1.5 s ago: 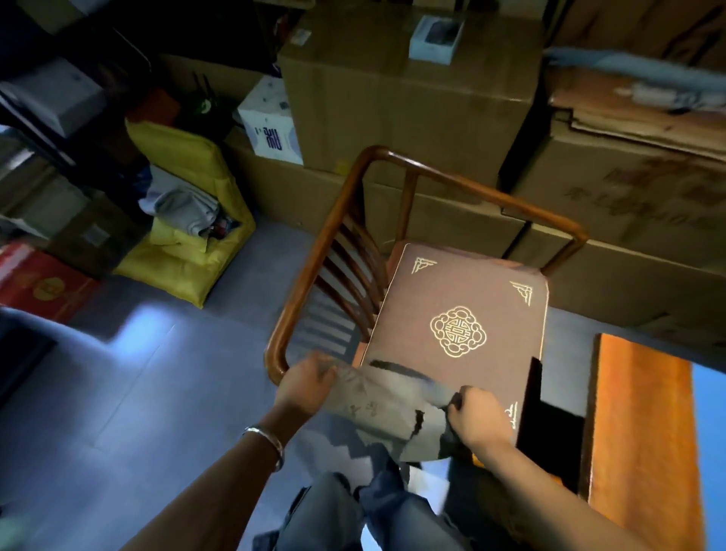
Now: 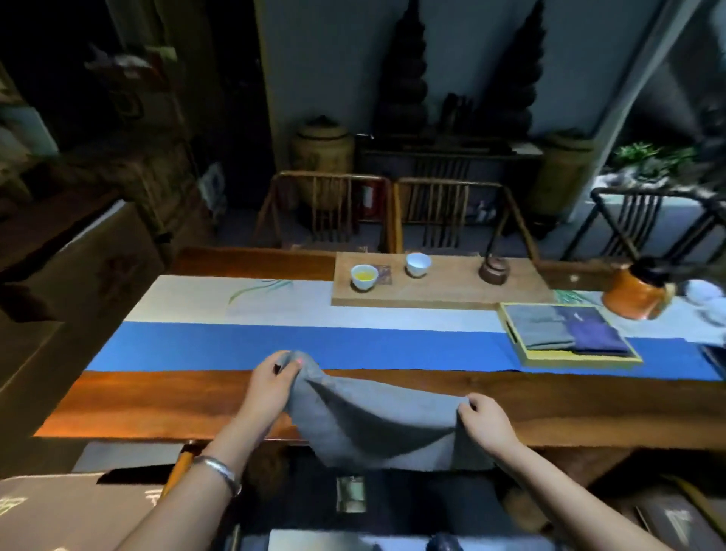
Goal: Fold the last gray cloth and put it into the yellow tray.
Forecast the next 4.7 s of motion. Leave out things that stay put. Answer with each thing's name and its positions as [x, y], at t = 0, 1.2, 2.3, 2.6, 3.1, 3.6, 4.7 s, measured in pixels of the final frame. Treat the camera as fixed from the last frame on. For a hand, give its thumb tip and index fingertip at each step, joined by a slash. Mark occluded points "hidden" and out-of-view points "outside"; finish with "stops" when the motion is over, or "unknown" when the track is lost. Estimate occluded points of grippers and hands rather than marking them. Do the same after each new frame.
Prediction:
gray cloth: [383, 420] [441, 345] [442, 344] [438, 357] [430, 356] [421, 360] [422, 362]
left hand: [298, 363]/[302, 366] [421, 377]/[416, 365] [401, 365]/[400, 370] [397, 373]/[394, 381] [387, 348]/[388, 353] [369, 335]/[368, 335] [381, 390]/[380, 375]
right hand: [465, 408]/[473, 418] [507, 375]/[501, 369] [506, 380]/[500, 377] [505, 391]/[497, 393] [480, 355]/[478, 357] [460, 329]/[460, 331] [480, 387]/[475, 381]

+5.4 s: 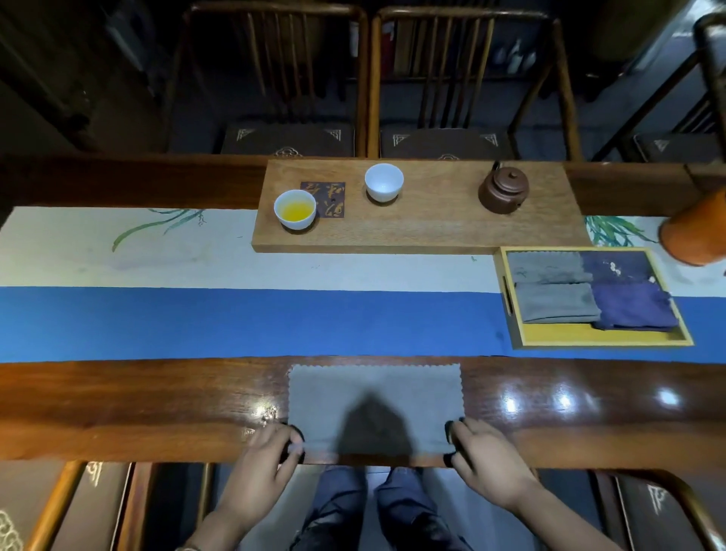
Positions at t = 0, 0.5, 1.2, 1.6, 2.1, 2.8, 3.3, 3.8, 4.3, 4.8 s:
gray cloth: [375, 409] [375, 380] [376, 380] [376, 380] [375, 381] [410, 375] [426, 385] [451, 380] [535, 348] [582, 301]
left hand: [300, 445]/[300, 449] [301, 357]/[298, 359] [263, 384]/[257, 388] [281, 389]/[272, 420] [302, 388]/[289, 390] [405, 374]/[397, 350] [403, 377]/[383, 369] [439, 373]/[440, 368] [514, 333]/[505, 328] [570, 291]/[553, 294]
right hand: [455, 451]/[455, 443] [456, 359]/[455, 353] [479, 378]/[481, 377] [460, 431]/[465, 432] [377, 387]/[377, 370] [420, 346]/[411, 368] [456, 387]/[475, 404] [475, 390]/[477, 410] [576, 356]/[577, 362] [630, 301]/[658, 314]

